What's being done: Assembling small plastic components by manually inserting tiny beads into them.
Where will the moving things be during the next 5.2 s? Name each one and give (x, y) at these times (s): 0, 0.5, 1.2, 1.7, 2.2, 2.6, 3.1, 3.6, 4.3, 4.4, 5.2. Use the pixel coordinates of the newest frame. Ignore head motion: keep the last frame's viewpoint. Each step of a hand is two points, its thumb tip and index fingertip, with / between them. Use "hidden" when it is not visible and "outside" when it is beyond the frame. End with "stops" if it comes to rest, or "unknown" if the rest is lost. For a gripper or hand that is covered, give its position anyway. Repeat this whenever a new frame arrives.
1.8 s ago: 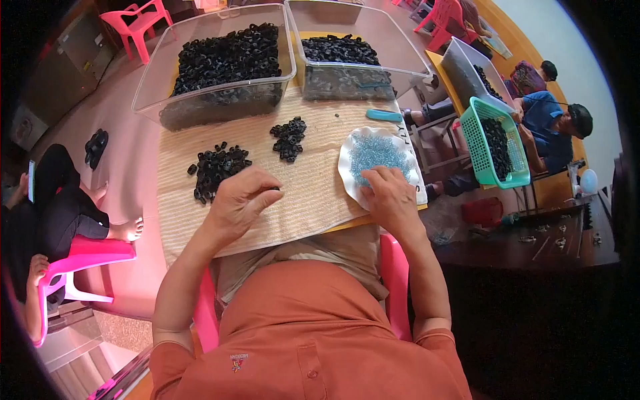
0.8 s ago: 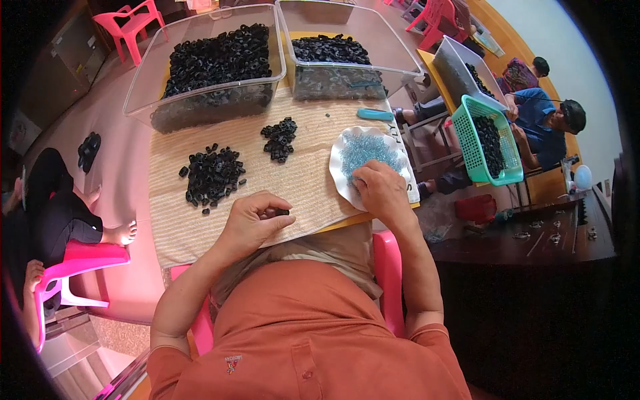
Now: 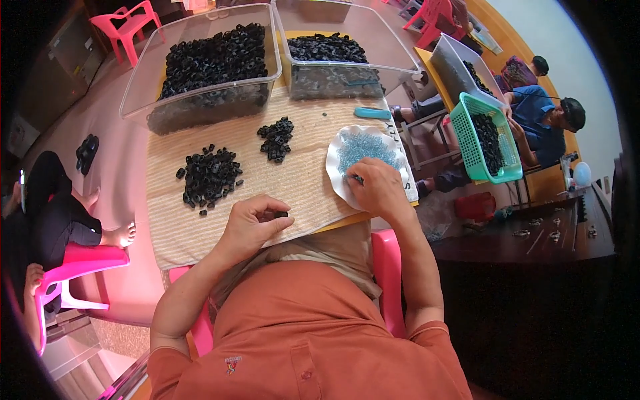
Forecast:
black plastic housing: (281, 214) (282, 215) (284, 216) (305, 205) hidden hidden hidden hidden hidden hidden hidden
tiny blue beads: hidden hidden hidden (361, 174) (361, 173) (360, 172) (360, 169) (366, 169) (355, 182) (349, 185) (320, 209)
left hand: (289, 221)/(287, 212) (290, 222)/(288, 213) (292, 223)/(290, 214) (315, 209)/(313, 204) (355, 175)/(351, 173) (356, 171)/(351, 175) (356, 167)/(351, 171) (359, 169)/(356, 159) (352, 185)/(350, 180) (344, 191)/(344, 185) (318, 211)/(314, 218)
right hand: (354, 179)/(354, 175) (357, 180)/(354, 173) (357, 183)/(357, 179) (364, 178)/(363, 172) (364, 174)/(367, 170) (361, 177)/(364, 172) (364, 176)/(366, 171) (370, 172)/(371, 166) (360, 175)/(353, 183) (353, 179)/(348, 187) (324, 210)/(328, 206)

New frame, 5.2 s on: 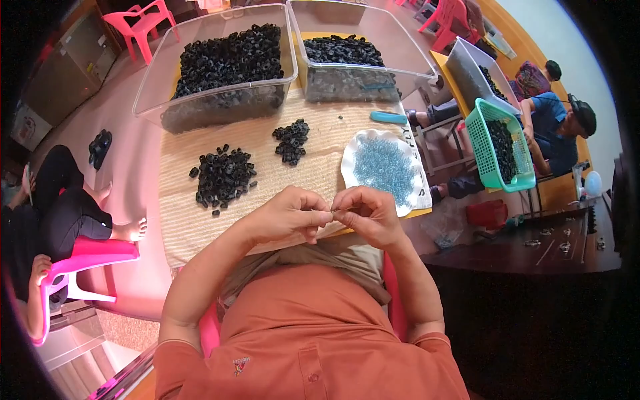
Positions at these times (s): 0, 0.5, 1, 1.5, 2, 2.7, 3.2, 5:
black plastic housing: hidden hidden hidden hidden hidden (284, 190) (304, 207) (287, 231)
left hand: (331, 215)/(327, 222) (318, 215)/(315, 229) (319, 214)/(318, 223) (316, 210)/(316, 220) (311, 183)/(308, 178) (288, 197)/(291, 181) (304, 213)/(305, 201) (293, 235)/(293, 227)
right hand: (337, 215)/(341, 210) (334, 223)/(335, 221) (327, 221)/(330, 215) (325, 215)/(324, 207) (338, 197)/(340, 191) (341, 196)/(341, 190) (321, 212)/(321, 203) (268, 186)/(259, 177)

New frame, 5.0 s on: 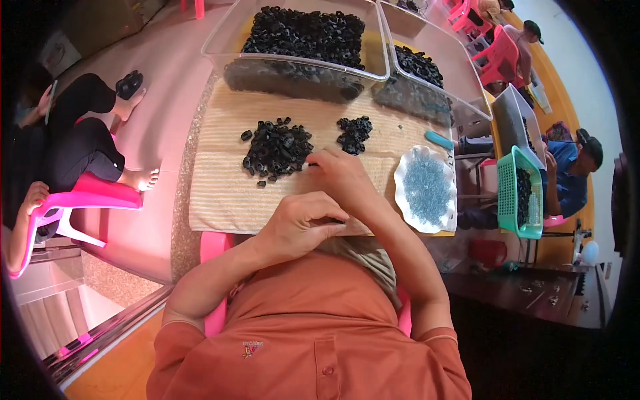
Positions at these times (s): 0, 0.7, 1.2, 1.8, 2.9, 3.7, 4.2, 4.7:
black plastic housing: (335, 220) (328, 204) (314, 184) (316, 189) (323, 195) (324, 200) stops
small black plastic cap: hidden (337, 191) (333, 187) (332, 191) (342, 195) (332, 200) stops
left hand: (339, 226)/(343, 218) (332, 210)/(334, 201) (318, 192)/(317, 183) (319, 196)/(319, 185) (325, 202)/(326, 192) (324, 206)/(326, 190) stops
right hand: (317, 170)/(311, 159) (347, 196)/(348, 189) (339, 194)/(337, 186) (339, 199)/(333, 191) (339, 202)/(339, 190) (332, 207)/(336, 198) (334, 207)/(329, 204) (334, 204)/(329, 198)

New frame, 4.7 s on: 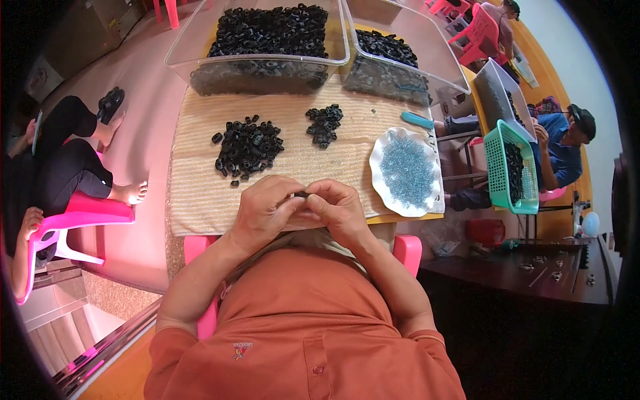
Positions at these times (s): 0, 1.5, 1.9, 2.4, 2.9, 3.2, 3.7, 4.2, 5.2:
black plastic housing: (299, 194) hidden (330, 174) hidden hidden hidden hidden hidden hidden
small black plastic cap: (305, 195) hidden (338, 173) hidden hidden hidden hidden hidden hidden
left hand: (298, 200)/(299, 186) (304, 209)/(308, 201) (330, 182)/(333, 168) (375, 32)/(374, 19) (284, 139)/(286, 129) (302, 149)/(302, 141) (281, 140)/(284, 132) (274, 152)/(275, 141) (233, 140)/(231, 129)
right hand: (309, 197)/(304, 191) (310, 202)/(304, 183) (335, 198)/(328, 179) (343, 215)/(337, 204) (342, 210)/(337, 202) (335, 214)/(331, 208) (332, 217)/(328, 211) (328, 221)/(324, 215) (329, 223)/(325, 216)

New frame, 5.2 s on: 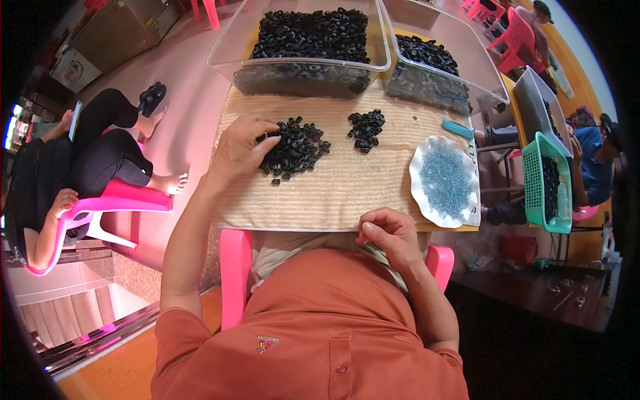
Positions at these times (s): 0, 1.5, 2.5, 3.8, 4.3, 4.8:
black plastic housing: hidden hidden (338, 178) (353, 192) (356, 199) (351, 212)
left hand: (276, 140)/(274, 129) (290, 157)/(291, 154) (337, 184)/(339, 177) (351, 201)/(353, 190) (352, 205)/(353, 191) (352, 217)/(358, 205)
right hand: (365, 227)/(361, 220) (346, 226)/(343, 220) (430, 207)/(435, 198) (370, 192)/(370, 182) (365, 203)/(363, 197) (358, 209)/(363, 210)

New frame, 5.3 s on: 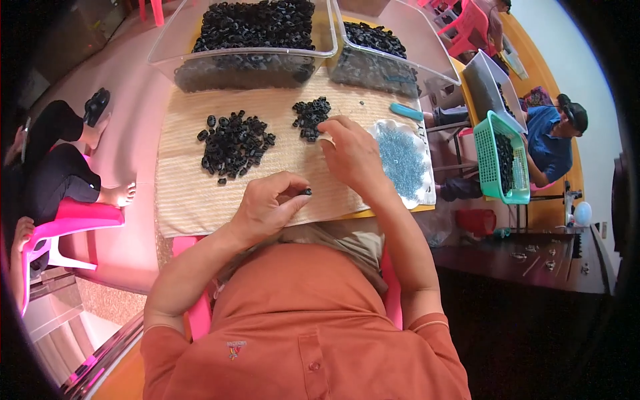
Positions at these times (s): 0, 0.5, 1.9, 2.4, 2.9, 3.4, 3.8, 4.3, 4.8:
small black plastic cap: hidden hidden (318, 170) (310, 180) (306, 184) (302, 184) (304, 186) hidden hidden
left hand: (304, 197)/(303, 186) (306, 198)/(305, 188) (302, 187)/(300, 179) (300, 190)/(301, 179) (299, 192)/(296, 178) (296, 190)/(294, 175) (301, 192)/(300, 185) (301, 200)/(299, 195) (302, 203)/(303, 196)
right hand: (326, 141)/(323, 128) (328, 134)/(328, 127) (319, 178)/(317, 166) (312, 187)/(312, 179) (309, 188)/(306, 184) (307, 183)/(300, 181) (310, 183)/(305, 182) (313, 187)/(308, 189) (313, 190)/(310, 194)

